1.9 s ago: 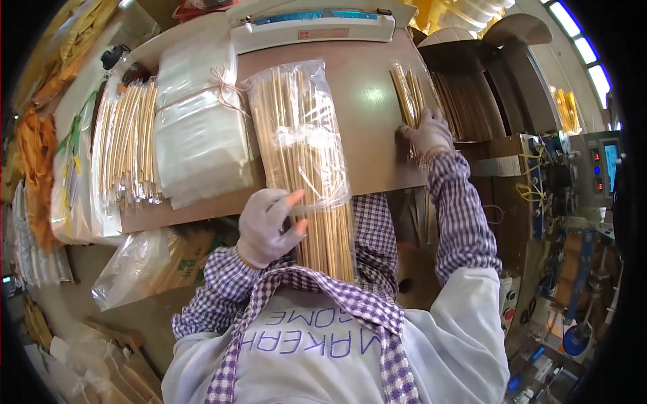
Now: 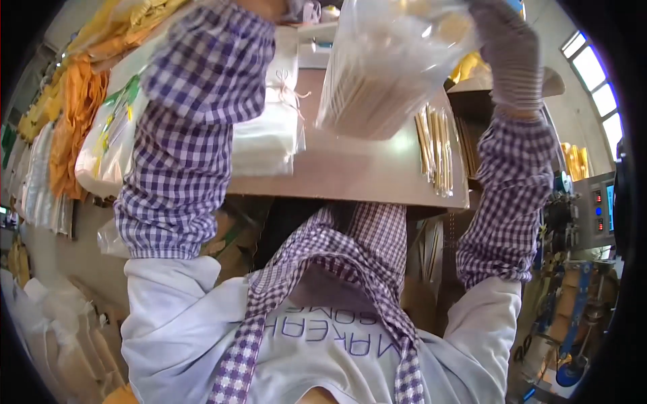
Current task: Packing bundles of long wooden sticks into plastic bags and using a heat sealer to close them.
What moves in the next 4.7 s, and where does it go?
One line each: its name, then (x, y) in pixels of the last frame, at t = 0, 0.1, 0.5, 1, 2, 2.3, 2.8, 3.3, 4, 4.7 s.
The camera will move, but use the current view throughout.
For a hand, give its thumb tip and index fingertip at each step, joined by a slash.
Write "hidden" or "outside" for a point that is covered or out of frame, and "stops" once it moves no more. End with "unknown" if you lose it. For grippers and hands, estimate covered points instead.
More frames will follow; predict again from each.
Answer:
clear plastic bag filled with wooden sticks: (389, 66) (354, 77) (342, 95) (367, 96) (351, 104) (352, 97) (363, 99) (245, 143) (146, 184) (144, 242)
heat sealer lever arm: hidden hidden (352, 23) (374, 22) (339, 49) (336, 44) (347, 28) stops
large translucent plastic sack: (111, 238) (111, 238) (111, 238) (111, 238) (111, 238) (111, 238) (111, 238) (111, 238) (135, 267) (137, 256)
left hand: outside (356, 22)/(351, 28) (319, 129)/(297, 66) (356, 86)/(361, 81) (326, 74)/(326, 86) (330, 85)/(324, 91) (343, 129)/(333, 104) (182, 188)/(146, 175) (129, 276)/(139, 278) (112, 270)/(124, 275)
right hand: (440, 70)/(424, 39) (416, 28)/(408, 15) (409, 45)/(399, 44) (421, 27)/(432, 13) (379, 52)/(394, 42) (380, 50)/(395, 36) (371, 128)/(393, 101) (264, 138)/(260, 124) (164, 187)/(156, 178) (158, 231)/(146, 225)

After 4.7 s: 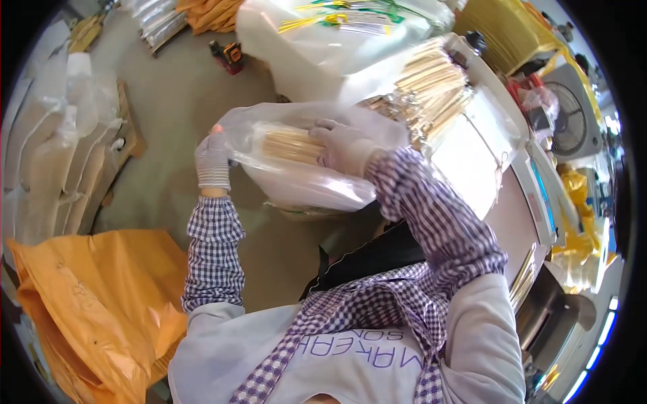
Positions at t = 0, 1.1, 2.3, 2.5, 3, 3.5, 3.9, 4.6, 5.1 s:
small bunch of wrapped wooden sticks: (525, 278) (547, 300) hidden hidden hidden hidden hidden hidden hidden
large translucent plastic sack: (303, 167) hidden hidden hidden hidden hidden hidden hidden (314, 157)
large bundle of wrapped wooden sticks: hidden (500, 326) (503, 273) (497, 263) (501, 271) (497, 267) (499, 268) (498, 272) (504, 262)
left hand: (219, 126)/(227, 146) (518, 302)/(532, 271) (515, 248)/(508, 215) (502, 232)/(495, 197) (492, 213)/(487, 189) (483, 207)/(480, 187) (483, 207)/(482, 189) (483, 209)/(483, 191) (493, 223)/(490, 202)
right hand: (323, 155)/(313, 133) (518, 327)/(516, 335) (519, 260)/(517, 269) (513, 249)/(517, 257) outside outside outside outside (504, 303)/(520, 297)

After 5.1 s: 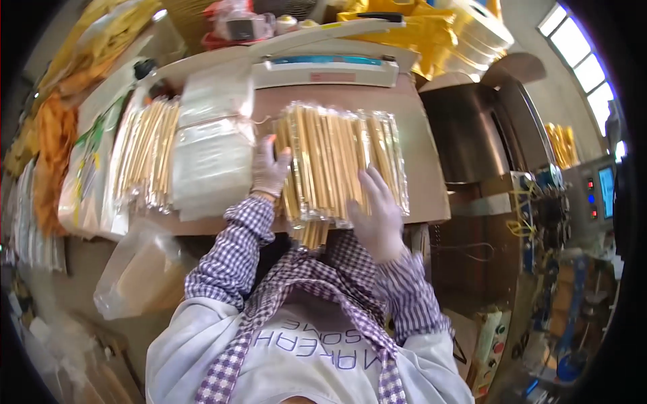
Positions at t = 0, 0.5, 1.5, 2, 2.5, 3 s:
large bundle of wrapped wooden sticks: (326, 165) (308, 165) (296, 120) (308, 242) (288, 249) (273, 254)
empty clear plastic bag: hidden hidden hidden hidden (219, 162) (204, 162)
left hand: (287, 149)/(272, 137) (301, 136)/(298, 141) (300, 147)/(303, 96) (291, 212)/(323, 209) (219, 170)/(212, 164) (213, 169)/(222, 176)
right hand: (362, 198)/(374, 172) (302, 133)/(327, 130) (290, 122)/(308, 83) (305, 196)/(285, 166) (277, 193)/(274, 197) (233, 198)/(236, 202)

